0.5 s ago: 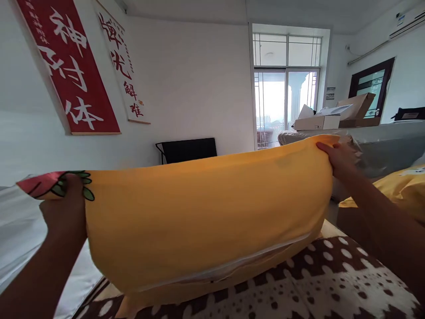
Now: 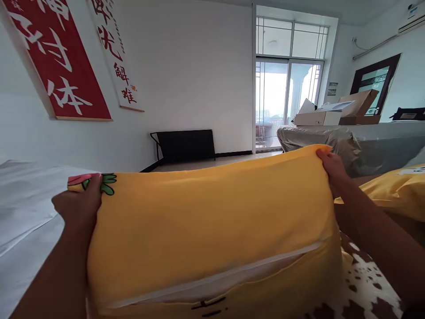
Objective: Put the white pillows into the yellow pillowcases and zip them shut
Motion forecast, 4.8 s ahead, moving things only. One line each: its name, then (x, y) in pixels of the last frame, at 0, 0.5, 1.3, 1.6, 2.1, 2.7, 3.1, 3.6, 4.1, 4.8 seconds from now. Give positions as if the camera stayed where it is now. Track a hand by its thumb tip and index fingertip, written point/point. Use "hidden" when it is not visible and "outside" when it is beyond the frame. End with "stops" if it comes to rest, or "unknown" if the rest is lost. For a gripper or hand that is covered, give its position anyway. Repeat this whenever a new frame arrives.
yellow pillowcase with strawberry print: (218, 231) (231, 245) (227, 253) (225, 256) (223, 258) (219, 246) (228, 237) (230, 231) (234, 227) (234, 224)
white pillow: (217, 234) (218, 214) (224, 214) (219, 215) (217, 218) (218, 215) (219, 216) (224, 211) stops

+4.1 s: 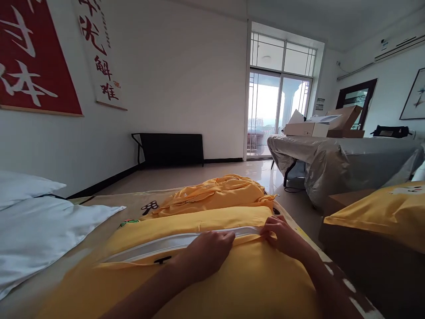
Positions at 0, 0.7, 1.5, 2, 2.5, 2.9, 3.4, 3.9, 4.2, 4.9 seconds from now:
yellow pillowcase with strawberry print: (193, 270) (196, 264) (196, 265) (193, 264) (198, 264) (197, 267) (203, 270) (207, 270) stops
white pillow: (179, 242) (183, 242) (183, 243) (180, 241) (181, 241) (178, 242) (174, 243) (169, 244) (165, 245) (146, 248)
left hand: (227, 245)/(228, 254) (260, 229)/(264, 234) (257, 235)/(259, 232) unknown
right hand: (267, 235)/(262, 239) (267, 230)/(268, 237) (267, 232)/(263, 237) (266, 232)/(262, 238) (256, 232)/(251, 235) (255, 234)/(250, 237) (250, 239)/(243, 245) (249, 239)/(242, 246) stops

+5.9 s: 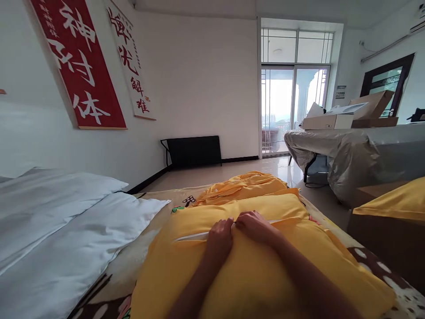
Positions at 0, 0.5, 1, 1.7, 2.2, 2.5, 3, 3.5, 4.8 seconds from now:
yellow pillowcase with strawberry print: (246, 253) (233, 261) (228, 235) (238, 220) stops
white pillow: (198, 237) (216, 232) (214, 224) (226, 230) (203, 235) (209, 237) (206, 241) (205, 241) hidden
left hand: (226, 226)/(233, 224) (196, 243)/(201, 230) (177, 231)/(187, 225) (202, 232)/(203, 239) (229, 240)/(231, 245) (246, 244)/(247, 244) (245, 244)/(248, 250) (241, 244)/(244, 252) (208, 248)/(207, 257)
right hand: (238, 224)/(238, 231) (243, 222)/(240, 229) (252, 218)/(243, 216) (252, 222)/(251, 227) (252, 227)/(255, 232) (251, 235)/(249, 239) (253, 241)/(248, 246) (252, 239)/(248, 244) (240, 241)/(235, 240)

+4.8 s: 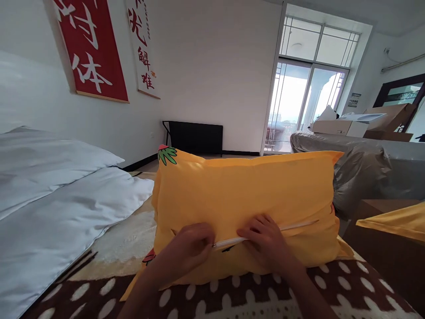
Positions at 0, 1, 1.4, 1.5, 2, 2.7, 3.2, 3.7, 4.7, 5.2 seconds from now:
yellow pillowcase with strawberry print: (244, 218) (245, 218) (247, 218) (248, 217) (248, 218) (247, 219) (247, 219) (248, 219) (249, 221) (246, 240)
left hand: (209, 242)/(206, 253) (197, 234)/(192, 245) (188, 231)/(187, 239) (186, 231)/(185, 238) (177, 227)/(175, 236) (180, 227)/(180, 236) (180, 228)/(179, 236) (176, 229)/(178, 235) (159, 239)/(157, 249) (134, 168)/(132, 167)
right hand: (245, 239)/(238, 238) (214, 236)/(210, 242) (212, 236)/(209, 241) (212, 236)/(209, 242) (213, 237)/(209, 242) (214, 235)/(211, 241) (213, 235)/(211, 241) (213, 235)/(211, 241) (214, 250)/(211, 254) (259, 281)/(248, 274)

